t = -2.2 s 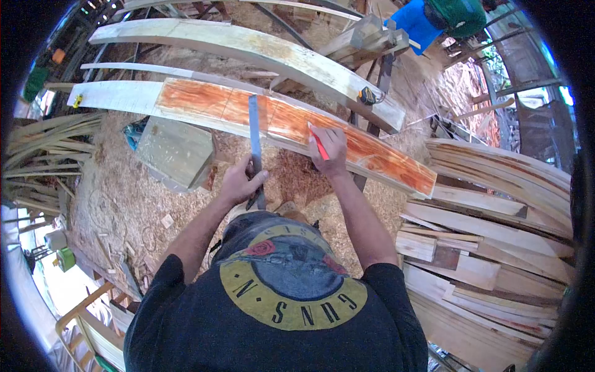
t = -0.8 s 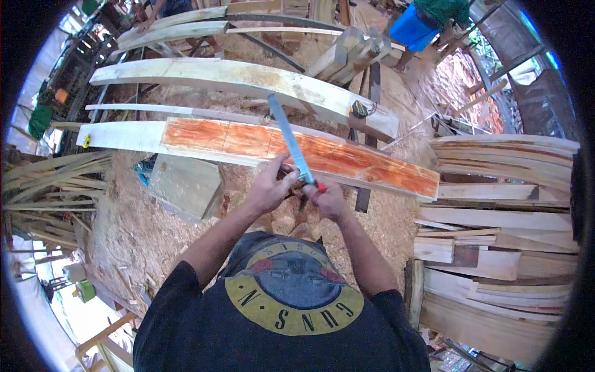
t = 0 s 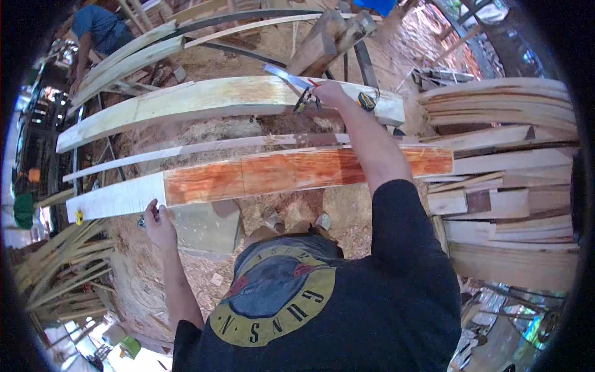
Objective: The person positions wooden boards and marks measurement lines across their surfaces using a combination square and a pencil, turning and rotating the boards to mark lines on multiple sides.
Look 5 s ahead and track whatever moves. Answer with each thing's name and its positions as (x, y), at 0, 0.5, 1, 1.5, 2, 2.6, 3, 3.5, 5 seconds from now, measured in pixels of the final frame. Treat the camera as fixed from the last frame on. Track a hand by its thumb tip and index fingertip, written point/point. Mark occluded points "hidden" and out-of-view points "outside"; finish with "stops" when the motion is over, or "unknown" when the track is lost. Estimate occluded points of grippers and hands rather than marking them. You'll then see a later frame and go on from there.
stacked wooden boards with one orange face: (302, 170) (303, 176) (322, 170) (325, 172) (316, 174) stops
red carpenter pencil: (314, 85) (348, 89) (476, 183) (463, 174) (454, 168) stops
left hand: (161, 207)/(154, 201) (170, 184)/(169, 182) (167, 173)/(170, 183) (170, 167)/(170, 182) stops
right hand: (311, 91)/(317, 94) (343, 89)/(342, 86) (476, 170)/(472, 166) (453, 163)/(455, 162) stops

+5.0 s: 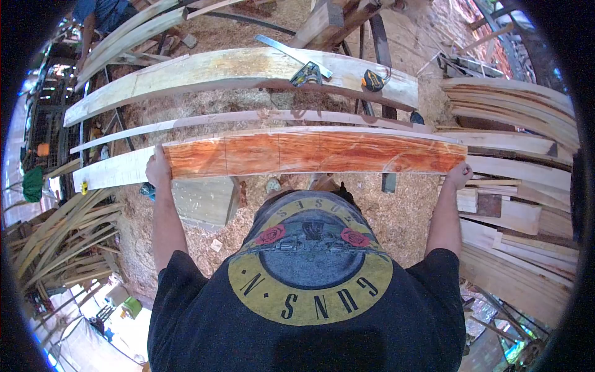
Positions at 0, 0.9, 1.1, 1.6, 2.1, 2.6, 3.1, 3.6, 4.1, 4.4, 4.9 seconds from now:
stacked wooden boards with one orange face: (311, 153) (256, 153) (258, 152) (259, 153) (258, 153) (263, 152) (260, 154) (257, 155) (263, 151) stops
red carpenter pencil: (467, 170) (250, 108) (239, 110) (233, 111) (228, 114) stops
right hand: (464, 162)/(466, 166) (243, 104)/(244, 110) (233, 114)/(235, 116) (226, 121)/(226, 121) (225, 126)/(223, 124) (227, 122)/(224, 122) (226, 126)/(226, 121) (222, 130)/(221, 124) stops

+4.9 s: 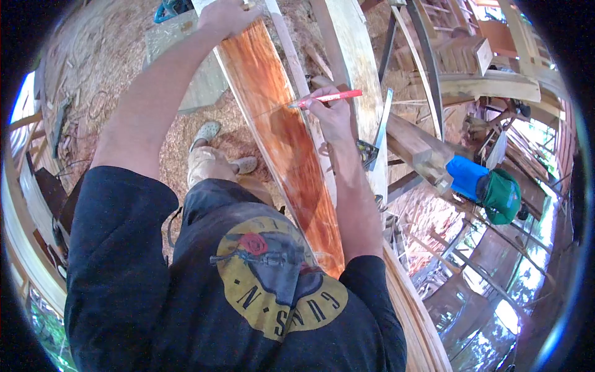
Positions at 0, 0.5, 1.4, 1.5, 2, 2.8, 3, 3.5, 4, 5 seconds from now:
stacked wooden boards with one orange face: (285, 142) (284, 143) (282, 143) (282, 144) (283, 142) (283, 143) (286, 143) (285, 145) (286, 144) (310, 199)
red carpenter pencil: (327, 98) (329, 107) (332, 119) (328, 108) (334, 121) (327, 103) (344, 153) (344, 148) (401, 213) (330, 300)
left hand: (262, 10)/(239, 8) (260, 10)/(238, 8) (260, 9)/(238, 6) (261, 10)/(239, 7) (260, 11)/(239, 8) (259, 11)/(239, 11) (259, 9)/(238, 9) (261, 13)/(241, 12) (266, 13)/(242, 12) (230, 8)/(227, 11)
right hand: (308, 101)/(313, 99) (309, 108)/(315, 108) (313, 122)/(318, 121) (310, 111)/(314, 109) (314, 120)/(318, 119) (308, 108)/(313, 108) (324, 148)/(326, 147) (323, 150)/(327, 146) (404, 208)/(394, 200) (334, 297)/(331, 291)

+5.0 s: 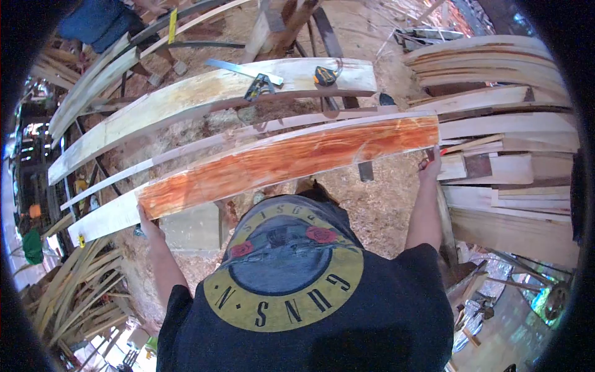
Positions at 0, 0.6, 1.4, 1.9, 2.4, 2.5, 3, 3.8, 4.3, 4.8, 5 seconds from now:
red carpenter pencil: (441, 153) (442, 144) (447, 122) (440, 111) (440, 113) (441, 117) (441, 139) (458, 95) (440, 99) (458, 80) (428, 73)
left hand: (138, 206)/(142, 204) (137, 212)/(142, 206) (133, 199)/(137, 212) (135, 182)/(136, 196) (132, 179)/(139, 194) (134, 185)/(141, 194) (136, 201)/(140, 198) (118, 173)/(116, 190) (128, 165)/(121, 178) (177, 107)/(159, 103) (253, 91)/(247, 68)
right hand: (437, 147)/(431, 147) (440, 138)/(431, 132) (436, 116)/(442, 134) (427, 108)/(438, 124) (434, 112)/(444, 127) (434, 114)/(440, 127) (436, 125)/(435, 133) (449, 95)/(463, 105) (434, 99)/(447, 109) (444, 75)/(443, 72) (408, 70)/(405, 66)

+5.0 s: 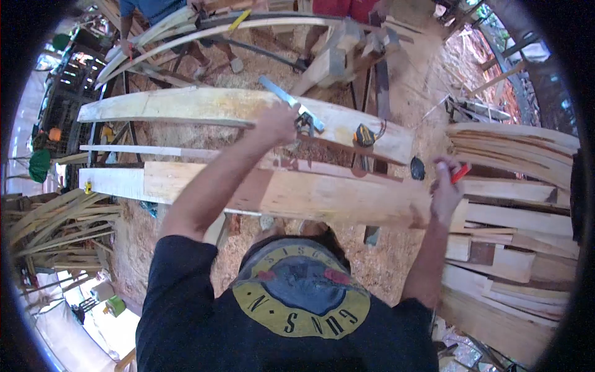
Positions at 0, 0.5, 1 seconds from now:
combination square: (297, 109) (304, 107) (174, 116)
red carpenter pencil: (459, 173) (453, 205) (415, 185)
left hand: (293, 132)/(296, 107) (303, 117)/(308, 95) (135, 122)/(154, 125)
right hand: (441, 164)/(440, 159) (440, 189)/(440, 183) (396, 171)/(394, 163)

